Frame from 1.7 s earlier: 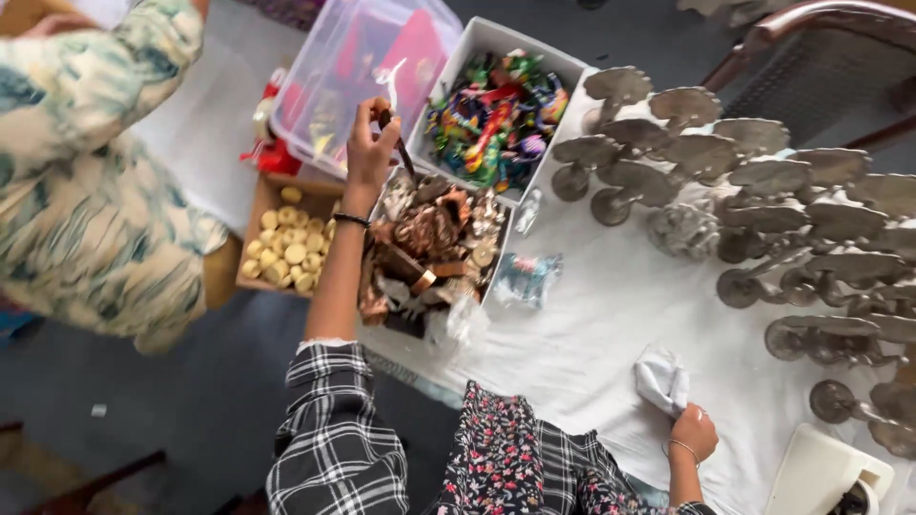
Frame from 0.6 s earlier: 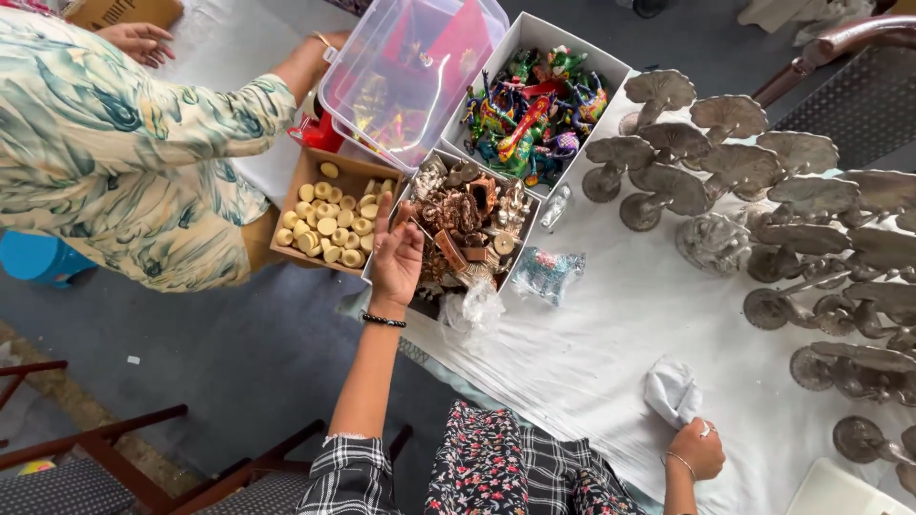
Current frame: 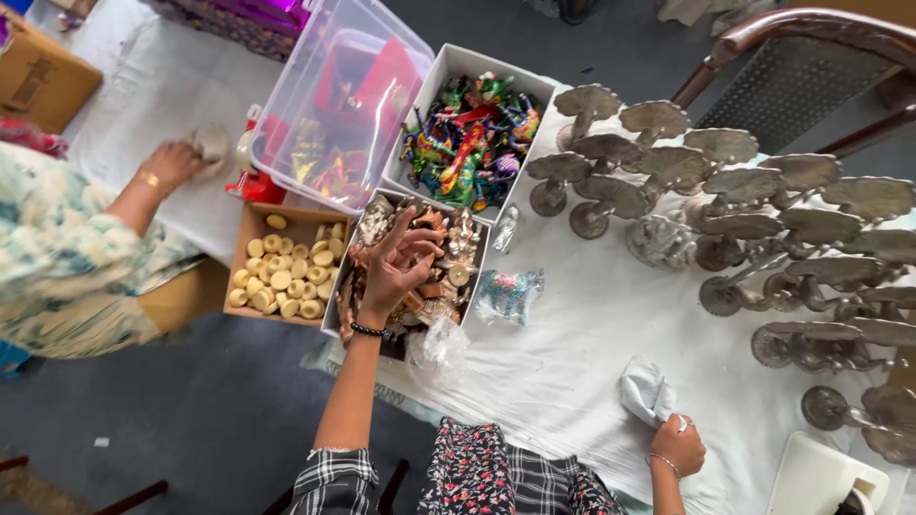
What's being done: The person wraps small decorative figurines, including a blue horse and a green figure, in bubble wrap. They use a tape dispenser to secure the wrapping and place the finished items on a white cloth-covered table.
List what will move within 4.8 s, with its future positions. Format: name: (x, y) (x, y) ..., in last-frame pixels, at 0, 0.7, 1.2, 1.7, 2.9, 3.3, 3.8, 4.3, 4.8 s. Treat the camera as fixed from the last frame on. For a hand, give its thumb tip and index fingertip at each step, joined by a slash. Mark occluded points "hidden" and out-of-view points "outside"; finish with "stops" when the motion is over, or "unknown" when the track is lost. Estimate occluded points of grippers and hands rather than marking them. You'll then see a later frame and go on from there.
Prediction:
white wiping cloth: (647, 392) (645, 397) (641, 403) (638, 404) (640, 405) (638, 397) (630, 388) (712, 456) (686, 438)
dark blue painted animal figurine: (504, 166) (504, 166) (504, 166) (510, 164) (506, 174) (485, 153) (584, 292) (752, 502) (734, 505)
left hand: (430, 260)/(410, 207) (462, 225)/(444, 166) (470, 191)/(468, 142) (494, 185)/(508, 156) (481, 204)/(509, 170) (477, 179)/(478, 139) (533, 250)/(550, 241) (670, 431)/(692, 426) (676, 443)/(684, 426)
right hand: (678, 417)/(680, 417) (679, 423)/(676, 422) (674, 428)/(674, 428) (673, 431)/(674, 431) (673, 427)/(671, 430) (672, 420)/(669, 421) (661, 408)/(664, 392) (707, 434)/(712, 421) (682, 439)/(696, 420)

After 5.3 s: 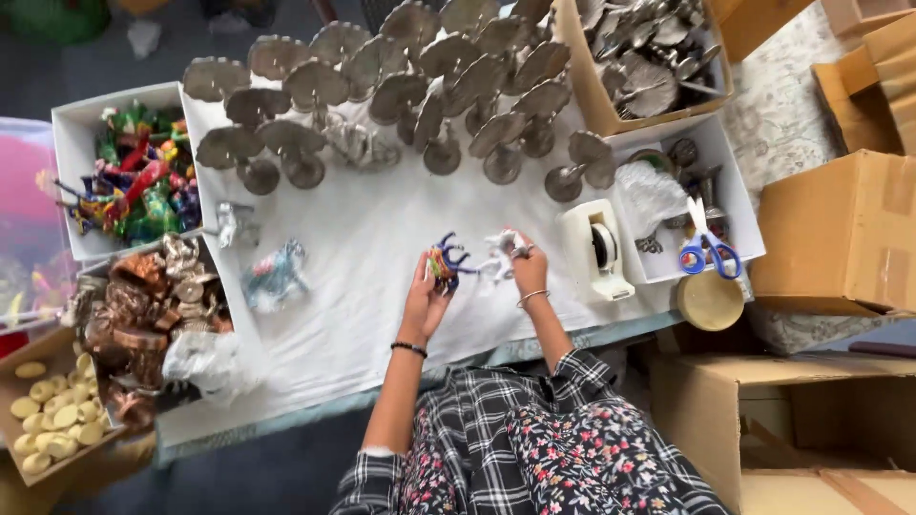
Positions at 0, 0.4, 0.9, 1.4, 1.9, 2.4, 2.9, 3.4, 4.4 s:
white wiping cloth: (499, 256) (442, 281) (464, 289) (456, 275) (455, 286) (438, 261) (461, 233) (442, 250) (466, 260)
left hand: (431, 276)/(425, 253) (424, 273)/(440, 260) (449, 283)/(435, 263) (455, 292)/(437, 283) (442, 287)/(431, 263) (430, 273)/(420, 258) (440, 267)/(439, 269) (442, 264)/(447, 260) (446, 262)/(449, 255)
right hand: (512, 246)/(507, 228) (444, 294)/(436, 284) (472, 273)/(469, 269) (454, 267)/(457, 267) (463, 297)/(466, 296) (440, 272)/(441, 251) (472, 233)/(475, 221) (447, 262)/(447, 252) (475, 238)/(474, 254)

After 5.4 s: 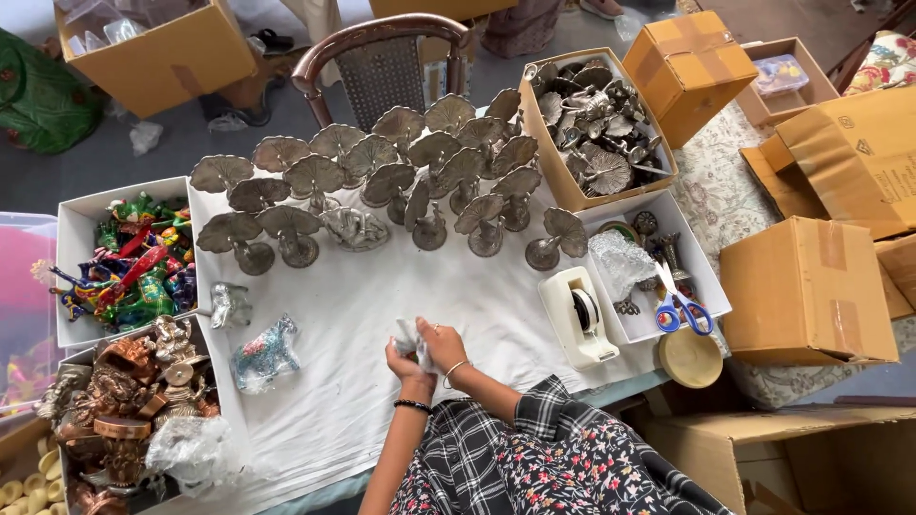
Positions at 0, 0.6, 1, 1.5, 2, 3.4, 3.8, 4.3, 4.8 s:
white wiping cloth: (411, 340) (422, 341) (406, 329) (445, 293) (432, 313) (443, 355) (459, 328) (429, 345) (450, 346)
dark blue painted animal figurine: hidden hidden hidden (435, 337) hidden hidden (433, 345) (426, 362) (432, 362)
left hand: (390, 338)/(409, 326) (403, 338)/(424, 333) (394, 316)/(428, 296) (406, 313)/(431, 292) (401, 307)/(451, 297) (430, 313)/(420, 298) (415, 329)/(417, 321) (419, 336)/(420, 332) (429, 340)/(426, 335)
right hand: (420, 322)/(421, 346) (412, 355)/(409, 348) (416, 341)/(417, 316) (462, 317)/(471, 291) (418, 340)/(406, 325) (452, 321)/(437, 325) (470, 306)/(460, 296) (434, 362)/(422, 338) (458, 329)/(462, 312)

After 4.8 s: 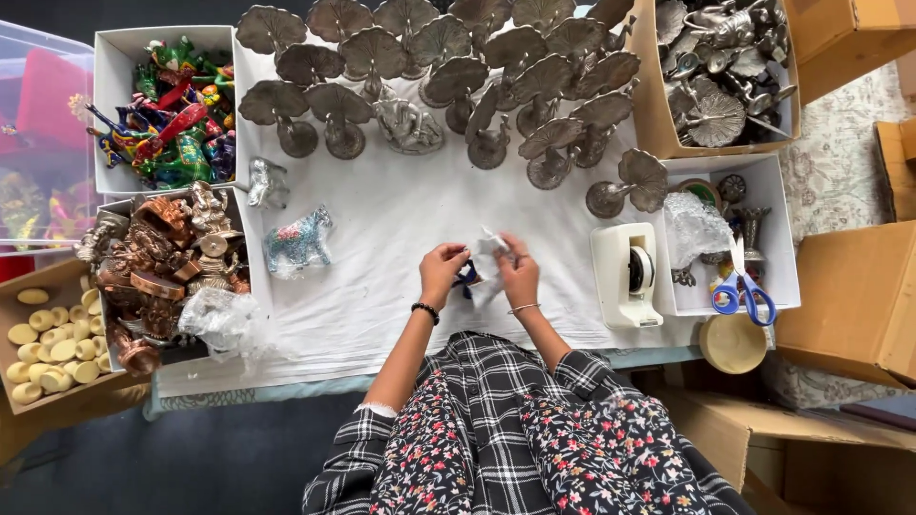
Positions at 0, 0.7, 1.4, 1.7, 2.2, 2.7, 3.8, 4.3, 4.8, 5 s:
white wiping cloth: (488, 265) (497, 264) (488, 255) (473, 273) (477, 258) (477, 262) (535, 192) (477, 227) (464, 225) (454, 251)
dark blue painted animal figurine: (465, 276) (487, 262) hidden hidden hidden hidden (472, 256) (466, 248) (462, 257) (457, 266)
left hand: (467, 253)/(464, 247) (488, 271)/(486, 251) (467, 267)/(473, 248) (466, 274)/(469, 275) (470, 262)/(471, 258) (470, 269)/(472, 269) (472, 254)/(465, 236) (481, 260)/(466, 246) (467, 261)/(463, 242) (460, 265)/(445, 238)
right hand: (501, 249)/(508, 232) (502, 249)/(506, 244) (500, 248)/(500, 246) (494, 276)/(484, 267) (500, 254)/(491, 247) (495, 259)/(487, 251) (530, 216)/(537, 197) (479, 248)/(483, 242) (485, 261)/(475, 233) (461, 268)/(456, 241)

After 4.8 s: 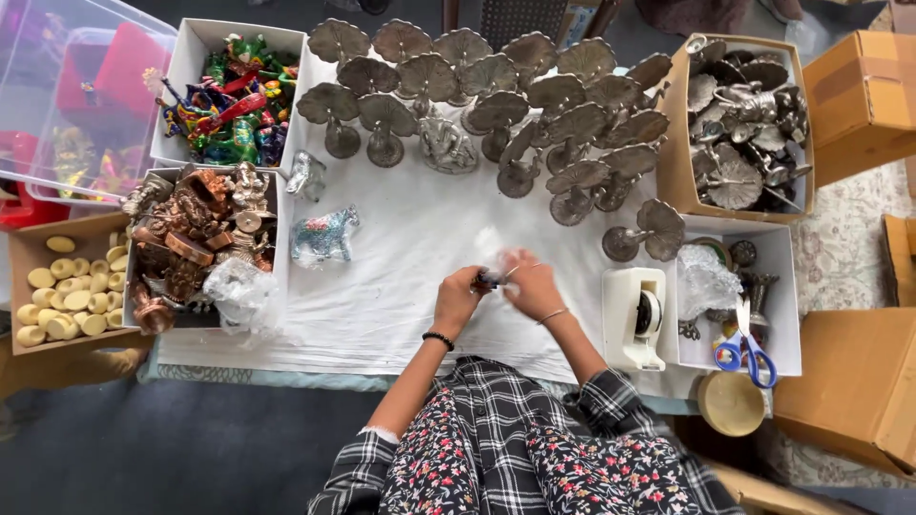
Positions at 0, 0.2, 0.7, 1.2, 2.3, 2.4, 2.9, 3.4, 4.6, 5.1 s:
white wiping cloth: (491, 252) (475, 275) (509, 245) (505, 253) (544, 243) (476, 261) (524, 243) (498, 245) (489, 273) (496, 276)
dark blue painted animal figurine: (485, 282) (476, 290) (475, 264) (493, 282) (473, 272) (473, 274) (473, 278) (492, 266) hidden (448, 251)
left hand: (489, 286)/(488, 267) (481, 290)/(471, 261) (481, 274)/(471, 263) (498, 283)/(493, 262) (451, 255)/(478, 248) (461, 259)/(483, 256) (457, 259)/(459, 253) (429, 252)/(441, 244) (476, 258)/(475, 240) (486, 264)/(483, 246)
right hand: (505, 290)/(501, 261) (480, 292)/(480, 266) (504, 248)/(522, 265) (513, 242)/(510, 256) (483, 233)/(489, 218) (480, 246)/(489, 222) (537, 242)/(518, 237) (511, 233)/(497, 246) (490, 259)/(477, 260) (520, 283)/(514, 270)

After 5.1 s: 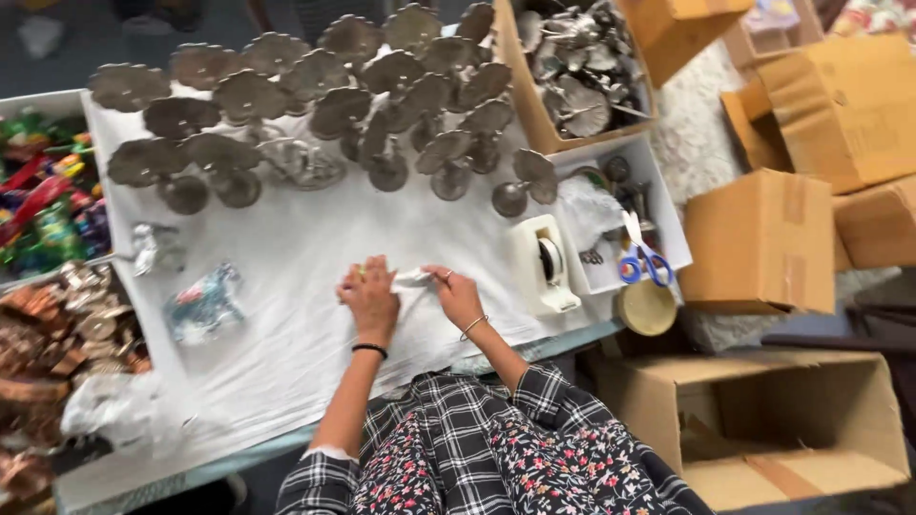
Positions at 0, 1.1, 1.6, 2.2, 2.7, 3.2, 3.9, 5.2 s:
white wiping cloth: (412, 279) (533, 289) stops
bubble wrap sheet: hidden (496, 271) (404, 261) (353, 283) (358, 262) (272, 194) (352, 269) (276, 284)
left hand: (391, 277)/(382, 260) (421, 273)/(411, 264) (389, 269)/(349, 253) (422, 322)/(409, 289) (418, 321)/(403, 287) (350, 280)/(355, 277) (345, 314)/(321, 306) (328, 304)/(275, 295)
right hand: (432, 281)/(423, 270) (494, 313)/(481, 302) unknown

